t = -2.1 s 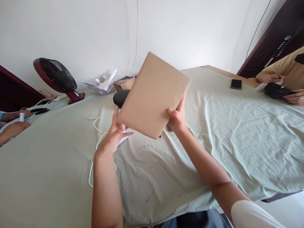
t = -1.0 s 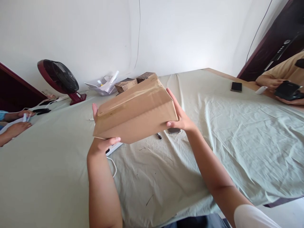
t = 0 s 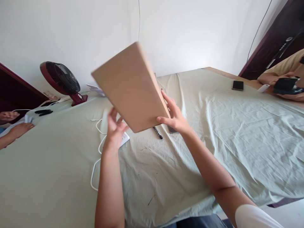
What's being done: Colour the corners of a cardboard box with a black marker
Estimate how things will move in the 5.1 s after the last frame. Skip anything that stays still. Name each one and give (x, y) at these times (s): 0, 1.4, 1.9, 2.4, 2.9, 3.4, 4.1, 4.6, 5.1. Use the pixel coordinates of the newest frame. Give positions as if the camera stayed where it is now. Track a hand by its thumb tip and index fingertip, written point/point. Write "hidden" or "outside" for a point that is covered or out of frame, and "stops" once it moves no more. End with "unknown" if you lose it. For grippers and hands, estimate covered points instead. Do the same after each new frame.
large cardboard box with a blackened corner: (132, 89) (147, 113) (153, 112) (146, 112) (139, 122) (136, 102) (140, 110) (136, 112) (137, 111)
left hand: (128, 123)/(117, 104) (131, 131)/(123, 116) (136, 132)/(125, 112) (131, 140)/(102, 107) (104, 118)/(106, 106) (99, 120)/(105, 118) (116, 125)/(110, 124) (125, 130)/(108, 108) (126, 131)/(107, 109)
right hand: (155, 119)/(159, 92) (168, 123)/(178, 79) (176, 118)/(183, 78) (173, 127)/(174, 81) (156, 142)/(155, 95) (166, 108)/(171, 85) (165, 116)/(173, 82) (162, 131)/(164, 85) (162, 129)/(165, 86)

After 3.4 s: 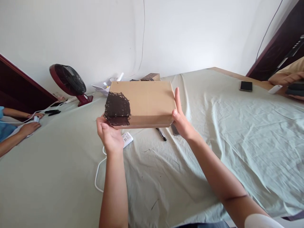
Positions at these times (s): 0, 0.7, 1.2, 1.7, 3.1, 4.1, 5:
large cardboard box with a blackened corner: (141, 104) (145, 113) (141, 114) (141, 113) (148, 117) (151, 126) (155, 103)
left hand: (104, 122)/(110, 120) (121, 127)/(114, 126) (130, 133)/(113, 110) (131, 133)/(112, 111) (126, 137)/(111, 105) (127, 141)/(118, 107) (136, 142)/(118, 107)
right hand: (172, 111)/(176, 87) (170, 119)/(178, 84) (167, 135)/(170, 87) (168, 132)/(170, 88) (176, 132)/(181, 81) (178, 118)/(177, 85) (183, 128)/(182, 84)

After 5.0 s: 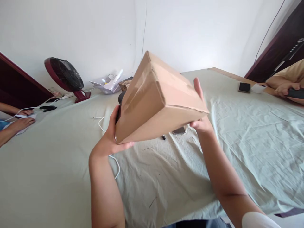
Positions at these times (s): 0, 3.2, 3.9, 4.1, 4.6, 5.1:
large cardboard box with a blackened corner: (157, 101) (168, 120) (160, 126) (159, 126) (135, 124) (142, 124)
right hand: (185, 127)/(184, 83) (186, 118)/(175, 98) (177, 131)/(166, 96) (171, 135)/(161, 99) (164, 141)/(157, 101) (169, 141)/(166, 94)

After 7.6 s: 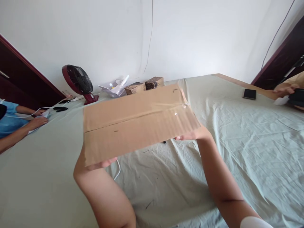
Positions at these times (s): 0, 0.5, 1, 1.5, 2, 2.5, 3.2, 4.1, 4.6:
large cardboard box with a blackened corner: (140, 125) (149, 123) (146, 120) (142, 105) (144, 145) (146, 121) (138, 130) (137, 133) (138, 133)
right hand: (175, 146)/(173, 91) (164, 142)/(169, 92) (163, 149)/(165, 94) (142, 138)/(180, 95) (164, 122)/(148, 118) (162, 144)/(162, 96) (152, 140)/(150, 107) (157, 130)/(157, 130) (156, 131)/(157, 131)

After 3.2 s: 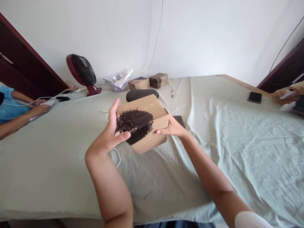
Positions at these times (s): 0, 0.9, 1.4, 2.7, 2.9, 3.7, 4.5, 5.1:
large cardboard box with a blackened corner: (143, 123) (141, 126) (141, 126) (139, 127) (139, 128) (144, 135) (146, 138) (150, 136)
black marker: hidden hidden hidden (166, 128) (179, 134) (190, 122) (179, 121) (178, 116)
left hand: (135, 128)/(118, 99) (138, 130)/(122, 104) (139, 131)/(125, 107) (135, 131)/(123, 108) (134, 131)/(123, 108) (145, 140)/(138, 106) (154, 147)/(147, 110) (142, 146)/(139, 115)
right hand: (155, 133)/(155, 101) (159, 126)/(158, 126) (158, 127)/(158, 127) (162, 129)/(162, 126) (170, 129)/(163, 123) (171, 113)/(171, 112) (160, 120)/(162, 125) (163, 120)/(164, 126)

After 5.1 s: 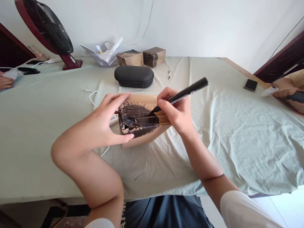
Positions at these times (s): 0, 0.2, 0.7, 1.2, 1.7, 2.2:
large cardboard box with a blackened corner: (143, 120) (143, 121) (142, 120) (123, 110) (131, 110) (133, 113)
black marker: (180, 96) (182, 96) (182, 94) (166, 99) (169, 95) (181, 108)
black marker cap: (155, 112) (155, 112) (155, 112) (155, 112) (158, 90) (118, 91)
left hand: (133, 132)/(130, 93) (132, 132)/(129, 95) (131, 132)/(129, 95) (117, 117)/(99, 88) (127, 117)/(115, 86) (113, 91)/(117, 82)
right hand: (160, 101)/(162, 108) (160, 100)/(162, 109) (161, 94)/(166, 105) (158, 99)/(158, 98) (160, 94)/(161, 90) (172, 98)/(152, 93)

